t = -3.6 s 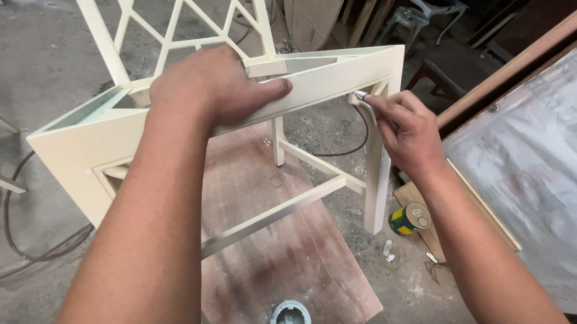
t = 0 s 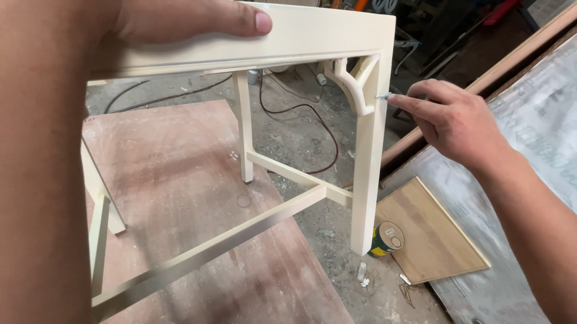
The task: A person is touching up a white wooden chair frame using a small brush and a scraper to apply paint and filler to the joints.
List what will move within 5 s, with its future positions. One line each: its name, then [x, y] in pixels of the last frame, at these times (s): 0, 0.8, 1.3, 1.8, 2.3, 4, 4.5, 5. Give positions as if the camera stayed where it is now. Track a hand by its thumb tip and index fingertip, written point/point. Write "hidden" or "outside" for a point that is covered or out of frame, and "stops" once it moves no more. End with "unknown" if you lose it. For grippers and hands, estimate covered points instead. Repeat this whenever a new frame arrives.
white wooden chair frame: hidden hidden hidden [227, 102] [232, 103] hidden hidden [243, 86]
small touch-up brush: [385, 97] [383, 111] [384, 114] [384, 106] [388, 84] [388, 138] [360, 281] outside
right hand: [412, 104]/[391, 99] [400, 138]/[388, 116] [402, 140]/[391, 120] [402, 132]/[392, 105] [408, 112]/[395, 87] [396, 167]/[389, 144] [374, 302]/[362, 284] outside/[343, 322]

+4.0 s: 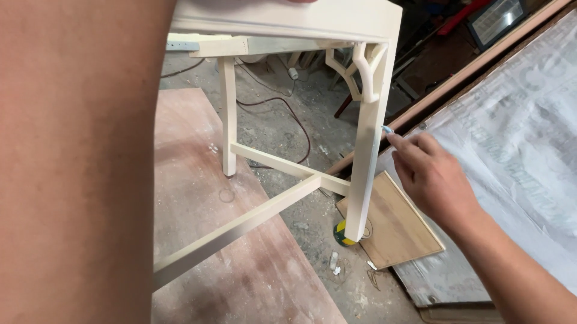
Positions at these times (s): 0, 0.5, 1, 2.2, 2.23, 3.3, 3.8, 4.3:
white wooden chair frame: hidden hidden [249, 73] [268, 255] [274, 254] [253, 252] stops
small touch-up brush: [389, 131] [352, 268] [341, 310] hidden hidden outside outside outside
right hand: [395, 159]/[389, 138] [366, 287]/[354, 271] outside/[336, 308] outside outside outside outside outside

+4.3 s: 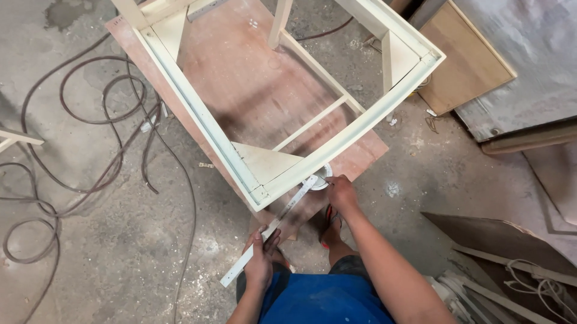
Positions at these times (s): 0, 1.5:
white wooden chair frame: [284, 86] [289, 49]
small touch-up brush: [327, 181] [389, 168]
left hand: [257, 234]/[266, 228] [342, 168]/[322, 140]
right hand: [332, 182]/[325, 179] [394, 175]/[389, 169]

